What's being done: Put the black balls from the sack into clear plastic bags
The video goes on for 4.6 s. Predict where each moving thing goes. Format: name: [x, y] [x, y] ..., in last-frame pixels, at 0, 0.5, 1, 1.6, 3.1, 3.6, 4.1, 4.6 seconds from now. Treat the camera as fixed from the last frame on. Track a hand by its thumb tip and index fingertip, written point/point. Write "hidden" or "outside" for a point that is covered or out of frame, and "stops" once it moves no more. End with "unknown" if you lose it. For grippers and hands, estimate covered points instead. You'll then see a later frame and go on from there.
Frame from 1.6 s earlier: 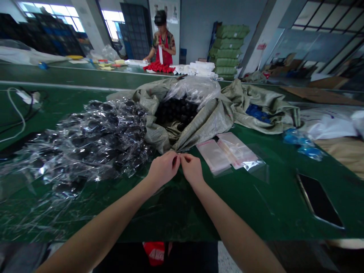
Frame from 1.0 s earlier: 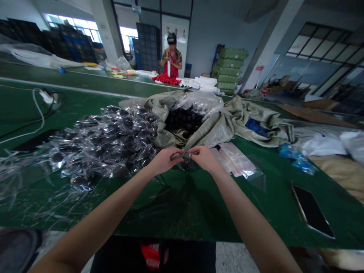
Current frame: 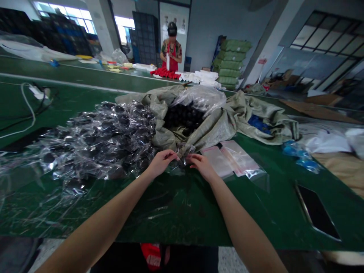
black ball in clear plastic bag: [182, 162] [181, 162] [182, 160] [185, 164] [183, 165] [182, 163] [189, 166] [188, 167]
left hand: [177, 155]/[178, 159] [177, 154]/[178, 157] [179, 156]/[180, 156] [178, 155]/[179, 157] [178, 154]/[174, 157] [174, 151]/[171, 152] [193, 157]/[193, 156] [191, 154]/[191, 154]
right hand: [190, 159]/[187, 157] [190, 157]/[189, 159] [190, 158]/[189, 161] [196, 155]/[197, 158] [193, 157]/[193, 158] [193, 156]/[193, 157] stops

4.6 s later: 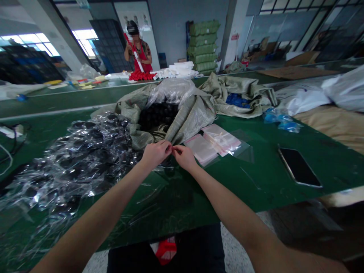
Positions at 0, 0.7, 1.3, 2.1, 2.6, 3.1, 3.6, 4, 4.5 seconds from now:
left hand: [169, 148]/[169, 148] [143, 145]/[141, 148] [157, 158]/[158, 159] [155, 159]/[157, 158] [155, 159]/[158, 158] [153, 151]/[155, 162] [162, 163]/[162, 168] [164, 164]/[163, 168] [163, 164]/[162, 171]
right hand: [172, 150]/[169, 151] [174, 146]/[175, 147] [170, 153]/[171, 151] [172, 154]/[172, 154] [173, 154]/[172, 154] [177, 154]/[172, 153] [177, 152]/[173, 151] [173, 147]/[176, 153] [174, 156]/[176, 158]

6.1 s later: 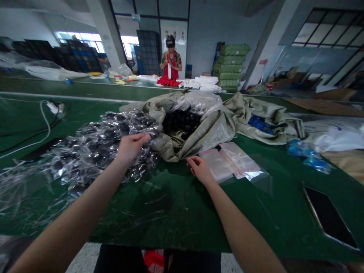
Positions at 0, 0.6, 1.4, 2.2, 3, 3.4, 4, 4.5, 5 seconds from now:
clear plastic bag: [217, 165] [217, 165] [211, 160] [184, 159] [191, 154] [190, 145] [179, 127] [176, 133] [168, 128]
right hand: [188, 158]/[188, 163] [206, 163]/[210, 161] [213, 154]/[215, 156] [189, 163]/[190, 159] [195, 156]/[195, 151] [194, 144]/[194, 142] [184, 135]/[186, 139] [182, 138]/[184, 141] [186, 169]/[184, 164]

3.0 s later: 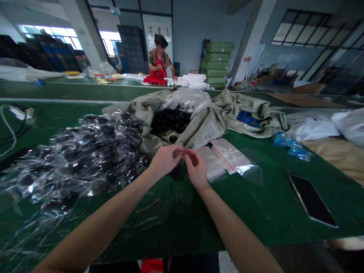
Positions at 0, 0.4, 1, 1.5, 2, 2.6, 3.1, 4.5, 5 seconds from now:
black ball: [179, 169] [179, 169] [179, 169] [179, 169] [175, 166] [170, 134] stops
clear plastic bag: [181, 155] [179, 145] [164, 126] [162, 132] [153, 128] [161, 134] [162, 133] [162, 126] [161, 125]
left hand: [182, 153]/[184, 153] [180, 146]/[182, 145] [160, 133]/[158, 137] [154, 132]/[153, 136] [148, 128]/[148, 130] [161, 135]/[161, 136] [159, 134]/[160, 133] [167, 133]/[164, 137] [168, 134]/[166, 140]
right hand: [185, 156]/[185, 151] [183, 143]/[183, 142] [171, 135]/[174, 139] [170, 138]/[172, 141] [178, 170]/[175, 165] [171, 136]/[171, 132] [168, 141]/[171, 132] [169, 139]/[169, 131] [169, 138]/[170, 128]

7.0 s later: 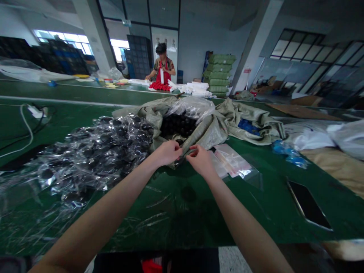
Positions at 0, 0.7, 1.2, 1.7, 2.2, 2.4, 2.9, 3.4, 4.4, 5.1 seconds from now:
black ball: [178, 161] [175, 183] [173, 180] [174, 177] [175, 181] [175, 180] [177, 168] [180, 167] [179, 173] [184, 177]
clear plastic bag: [179, 158] [176, 177] [173, 176] [173, 175] [174, 178] [174, 178] [177, 167] [180, 165] [180, 171] [185, 174]
left hand: [182, 150]/[179, 157] [175, 168]/[177, 168] [174, 168]/[174, 167] [168, 168]/[168, 165] [167, 183]/[168, 180] [168, 180]/[170, 181] [168, 161]/[169, 163] [172, 161]/[173, 163] [172, 165]/[170, 167] [191, 161]/[191, 161]
right hand: [189, 155]/[190, 149] [192, 173]/[189, 171] [181, 179]/[179, 177] [183, 177]/[182, 179] [183, 177]/[183, 179] [183, 177]/[183, 178] [188, 166]/[189, 168] [191, 163]/[191, 165] [189, 162]/[189, 163] [192, 161]/[190, 161]

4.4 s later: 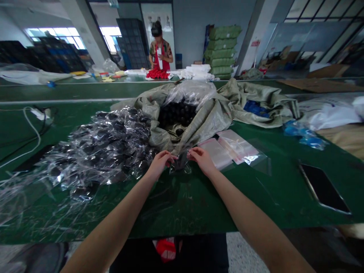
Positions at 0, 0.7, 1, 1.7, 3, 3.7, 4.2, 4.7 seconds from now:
black ball: [180, 163] [186, 167] [186, 168] [186, 168] [185, 163] [184, 161] stops
clear plastic bag: [180, 162] [186, 164] [187, 165] [186, 165] [185, 161] [184, 158] stops
left hand: [173, 156]/[171, 158] [191, 151]/[192, 150] [191, 149]/[191, 149] [189, 149]/[188, 149] [179, 156]/[178, 153] [179, 156]/[179, 159] [178, 155]/[177, 159] [176, 156]/[176, 159]
right hand: [190, 151]/[190, 152] [192, 150]/[190, 150] [193, 151]/[190, 150] [193, 152]/[189, 152] [195, 148]/[196, 148] [191, 158]/[192, 157] [190, 160]/[190, 161] [195, 160]/[194, 164]

